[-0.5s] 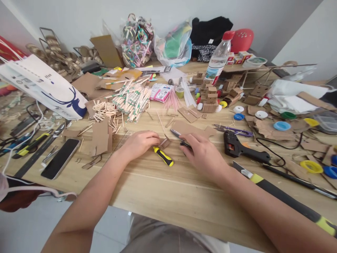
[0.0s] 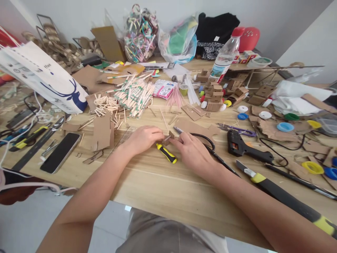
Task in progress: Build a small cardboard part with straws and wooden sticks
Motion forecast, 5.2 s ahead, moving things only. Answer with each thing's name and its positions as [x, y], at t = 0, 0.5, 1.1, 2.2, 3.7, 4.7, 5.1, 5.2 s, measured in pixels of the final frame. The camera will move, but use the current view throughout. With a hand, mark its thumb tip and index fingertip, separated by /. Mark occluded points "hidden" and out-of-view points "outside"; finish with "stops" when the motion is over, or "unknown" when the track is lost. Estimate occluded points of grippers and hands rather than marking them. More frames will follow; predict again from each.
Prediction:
small folded cardboard piece: [168, 138] [170, 137] [168, 138] [167, 128] [164, 133] stops
left hand: [157, 135]/[162, 141] [166, 142]/[164, 137] [161, 138]/[165, 133] [159, 129]/[163, 122] [157, 129]/[161, 129] [129, 100]/[130, 99] [112, 89]/[116, 94] [134, 98]/[138, 111]
right hand: [178, 144]/[167, 141] [175, 146]/[168, 143] [175, 148]/[167, 145] [170, 135]/[167, 135] [173, 136]/[168, 139] [176, 129]/[171, 139] [180, 130]/[170, 130] [175, 121]/[165, 116]

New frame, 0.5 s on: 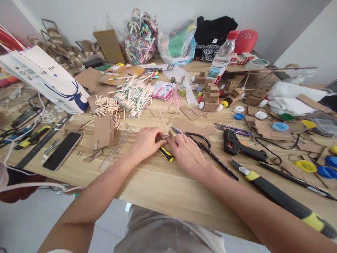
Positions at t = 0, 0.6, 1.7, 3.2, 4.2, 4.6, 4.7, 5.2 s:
small folded cardboard piece: [167, 136] [166, 137] [164, 128] [162, 133] stops
clear green-printed chopstick wrapper: hidden hidden hidden hidden hidden hidden [140, 95] [180, 144]
left hand: [164, 141]/[163, 137] [159, 138]/[163, 132] [157, 128]/[161, 122] [155, 128]/[159, 128] [129, 101]/[130, 99] [112, 90]/[116, 95] [133, 99]/[137, 111] [164, 149]/[168, 175]
right hand: [172, 145]/[167, 142] [173, 147]/[165, 144] [167, 135]/[165, 134] [171, 136]/[166, 138] [172, 128]/[168, 138] [176, 129]/[167, 129] [171, 120]/[162, 116] [171, 129]/[157, 153]

